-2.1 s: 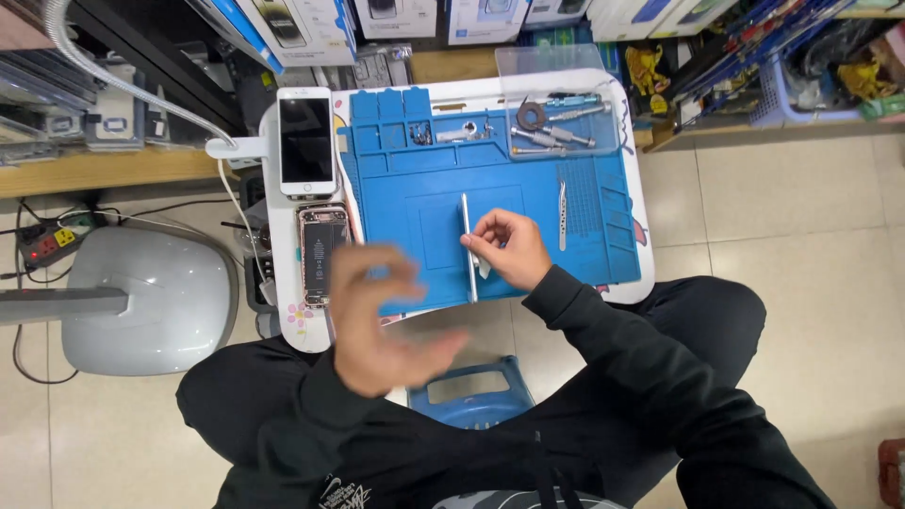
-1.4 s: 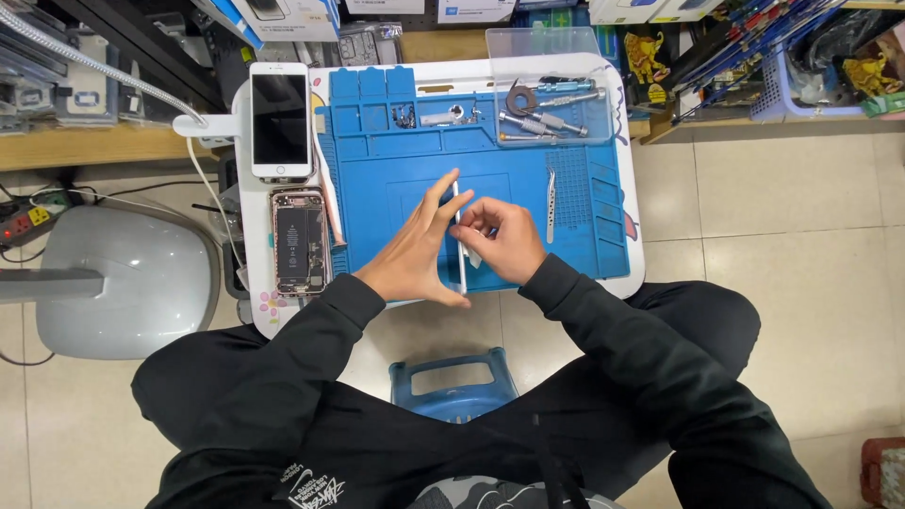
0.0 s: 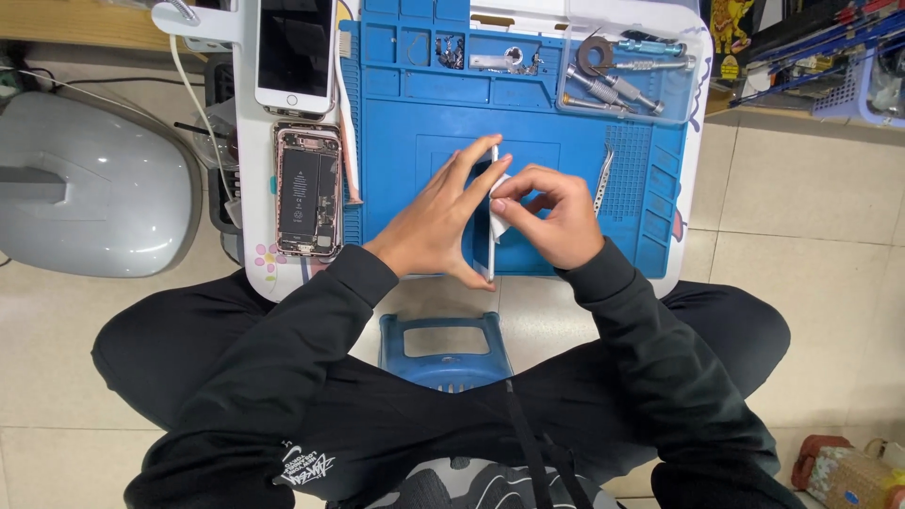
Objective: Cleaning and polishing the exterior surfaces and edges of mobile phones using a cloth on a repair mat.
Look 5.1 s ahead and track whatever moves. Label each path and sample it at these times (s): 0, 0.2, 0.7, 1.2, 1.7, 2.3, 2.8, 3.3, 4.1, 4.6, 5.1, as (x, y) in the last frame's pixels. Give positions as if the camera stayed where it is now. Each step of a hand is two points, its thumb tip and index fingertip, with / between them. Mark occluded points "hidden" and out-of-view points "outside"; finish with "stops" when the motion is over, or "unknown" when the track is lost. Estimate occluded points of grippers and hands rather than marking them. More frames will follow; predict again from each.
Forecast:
small white cloth: (501, 212) (500, 214) (490, 230) (486, 220) (501, 230) (495, 247) (490, 268) (493, 251) (503, 160) (488, 280) (494, 284)
left hand: (497, 293)/(515, 158) (499, 291)/(516, 157) (491, 294)/(506, 157) (491, 291)/(505, 158) (499, 292)/(517, 158) (498, 292)/(506, 157) (493, 292)/(501, 157) (497, 292)/(502, 157) (503, 297)/(500, 149) (493, 290)/(495, 154) (498, 289)/(502, 183)
right hand: (492, 202)/(493, 196) (492, 205)/(505, 195) (481, 216)/(499, 201) (478, 209)/(504, 199) (490, 216)/(500, 211) (485, 234)/(504, 227) (473, 256)/(502, 245) (480, 240)/(510, 229) (497, 145)/(511, 145) (475, 278)/(495, 252) (479, 293)/(498, 264)

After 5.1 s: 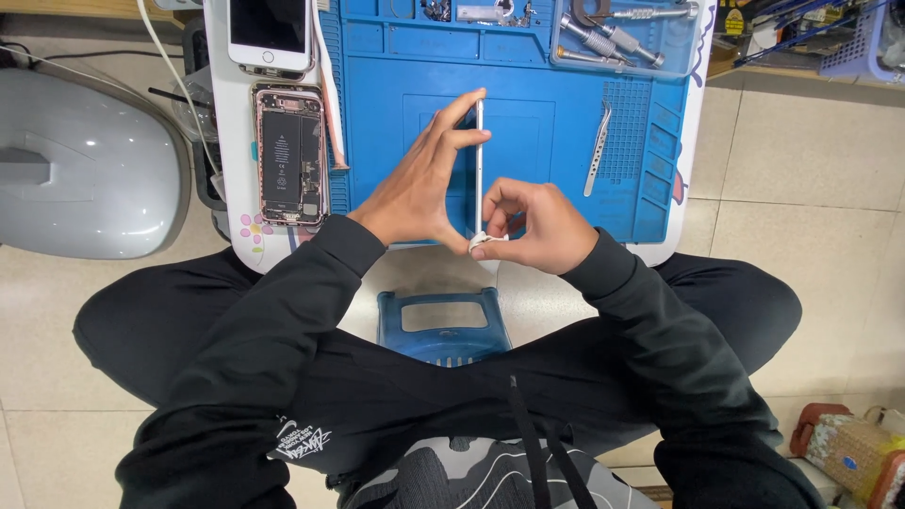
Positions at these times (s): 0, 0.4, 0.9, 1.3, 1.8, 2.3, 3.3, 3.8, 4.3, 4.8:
silver-white smartphone: (478, 170) (479, 161) (478, 125) (497, 106) (500, 153) (513, 161) stops
small white cloth: (485, 247) (490, 247) (512, 179) (525, 136) (553, 150) (540, 112) (543, 123) (534, 146) (530, 146) (526, 152)
left hand: (490, 254)/(491, 140) (488, 236)/(500, 142) (509, 171)/(483, 84) (534, 173)/(527, 80) (545, 200)/(523, 86) (546, 205)/(522, 102) (536, 194)/(524, 109) stops
right hand: (469, 257)/(489, 227) (481, 224)/(477, 219) (507, 177)/(511, 157) (533, 139)/(536, 116) (578, 122)/(552, 133) (538, 131)/(536, 124) (569, 121)/(548, 107) (517, 173)/(517, 168) (509, 180)/(516, 175) (509, 173)/(512, 172)

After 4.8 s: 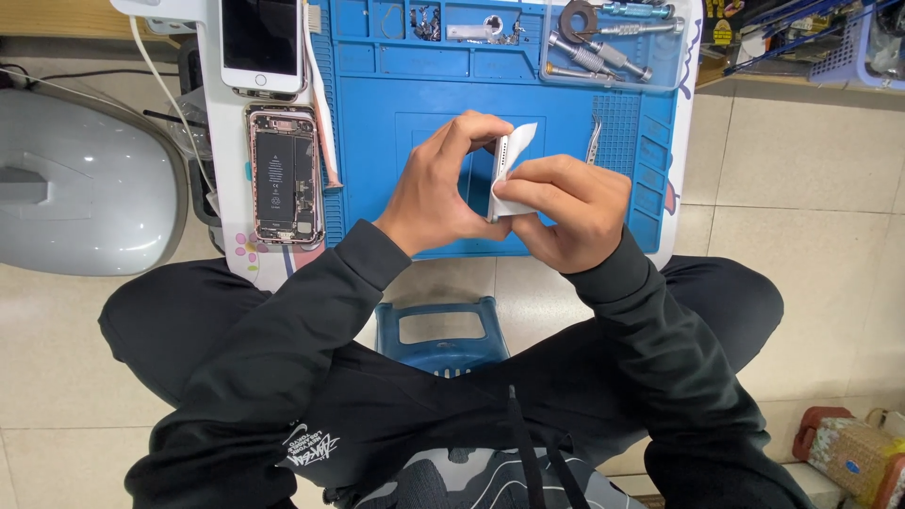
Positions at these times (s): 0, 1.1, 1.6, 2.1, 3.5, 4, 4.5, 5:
small white cloth: (512, 173) (505, 168) (500, 174) (496, 185) (485, 198) (505, 157) (487, 203) (491, 160)
right hand: (496, 193)/(499, 192) (515, 177)/(499, 157) (511, 184)/(494, 181) (526, 174)/(486, 183) (481, 185)/(513, 145) (506, 122)/(520, 132) (476, 205)/(510, 146) (488, 144)/(511, 134)

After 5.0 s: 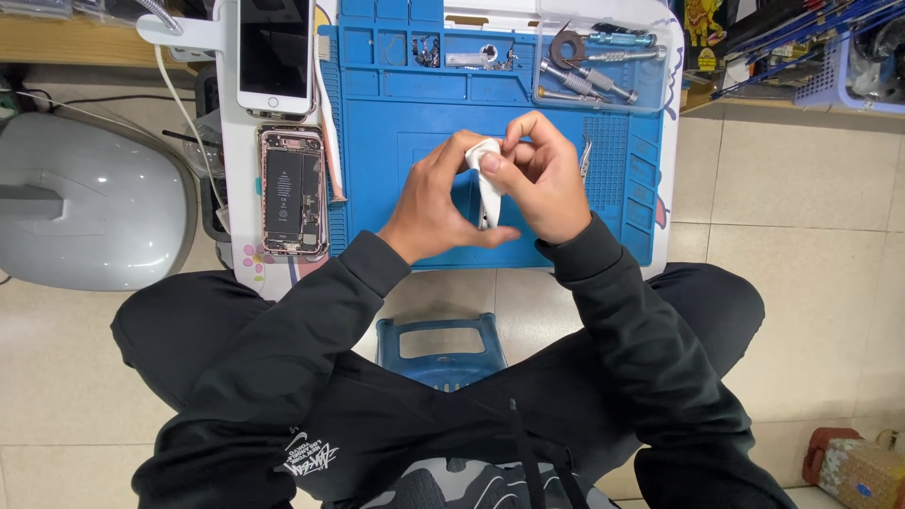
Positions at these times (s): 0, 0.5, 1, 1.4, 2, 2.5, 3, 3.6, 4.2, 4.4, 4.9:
silver-white smartphone: (485, 189) (494, 189) (491, 195) (493, 190) (496, 190) (489, 185) (484, 209) (502, 186) (512, 185) (505, 188) (502, 187)
small white cloth: (486, 173) (543, 111) (491, 160) (479, 190) (482, 191) (478, 215) (488, 223) (507, 206) (512, 190) (503, 178) (502, 179)
left hand: (518, 231)/(498, 150) (523, 237)/(507, 150) (521, 235)/(503, 149) (516, 230)/(510, 150) (521, 229)/(510, 151) (516, 218)/(497, 152) (489, 217)/(484, 173) (517, 209)/(496, 136) (517, 199)/(511, 144) (508, 194)/(507, 151) (518, 199)/(510, 149)
right hand: (483, 158)/(505, 149) (542, 115)/(546, 125) (507, 171)/(500, 170) (484, 195)/(486, 183) (488, 189)/(492, 184) (482, 217)/(489, 213) (503, 233)/(516, 237) (510, 210)/(534, 231) (521, 202)/(529, 205) (513, 192)/(524, 196) (515, 192)/(517, 187)

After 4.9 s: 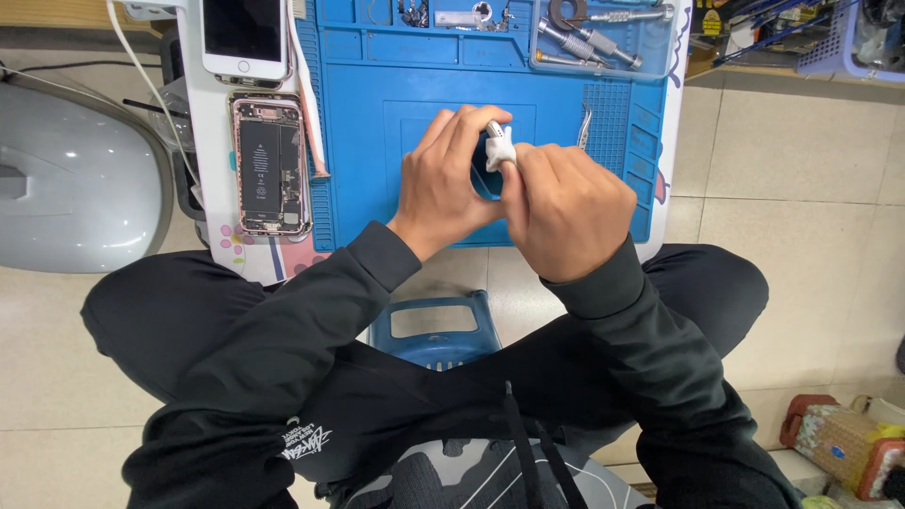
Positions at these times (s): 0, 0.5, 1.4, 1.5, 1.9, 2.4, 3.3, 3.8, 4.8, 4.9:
silver-white smartphone: (498, 158) (493, 168) (495, 155) (495, 158) (491, 171) (495, 188) (476, 182) (483, 186) (487, 187) (496, 193)
small white cloth: (499, 148) (492, 154) (507, 155) (505, 159) (505, 164) (502, 189) (501, 177) (510, 179) (518, 193) (526, 164)
left hand: (515, 170)/(507, 115) (513, 179)/(499, 128) (503, 198)/(523, 106) (501, 198)/(524, 107) (498, 211)/(518, 126) (490, 224)/(521, 150) (484, 221)/(501, 147) (483, 222)/(503, 153) (480, 222)/(512, 152) (482, 223)/(515, 151)
right hand: (513, 163)/(515, 158) (506, 166)/(513, 183) (526, 165)/(494, 171) (521, 173)/(491, 178) (524, 179)/(497, 174) (495, 191)/(493, 187) (476, 176)/(490, 172) (483, 178)/(500, 171) (478, 184)/(501, 186) (489, 164)/(511, 169)

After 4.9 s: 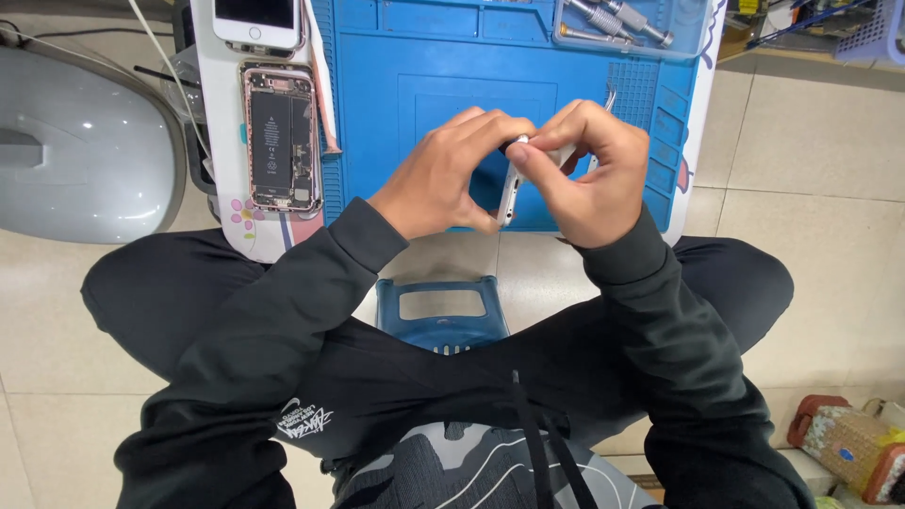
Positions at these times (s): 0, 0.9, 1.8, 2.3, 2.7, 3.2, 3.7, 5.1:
silver-white smartphone: (512, 181) (506, 175) (444, 109) (462, 127) (478, 139) (505, 132) (496, 116) (495, 117)
small white cloth: (544, 151) (553, 140) (561, 113) (547, 131) (514, 149) (529, 120) (529, 109) (517, 123)
left hand: (495, 211)/(534, 138) (500, 210)/(529, 140) (467, 89)/(404, 67) (487, 120)/(445, 97) (506, 149)/(490, 93) (500, 120)/(516, 127) (487, 102)/(506, 114) (491, 104)/(507, 114)
right hand: (507, 150)/(529, 157) (508, 124)/(528, 139) (584, 120)/(580, 114) (559, 133)/(561, 130) (506, 156)/(505, 151) (521, 134)/(521, 126) (518, 124)/(522, 111) (518, 131)/(520, 110)

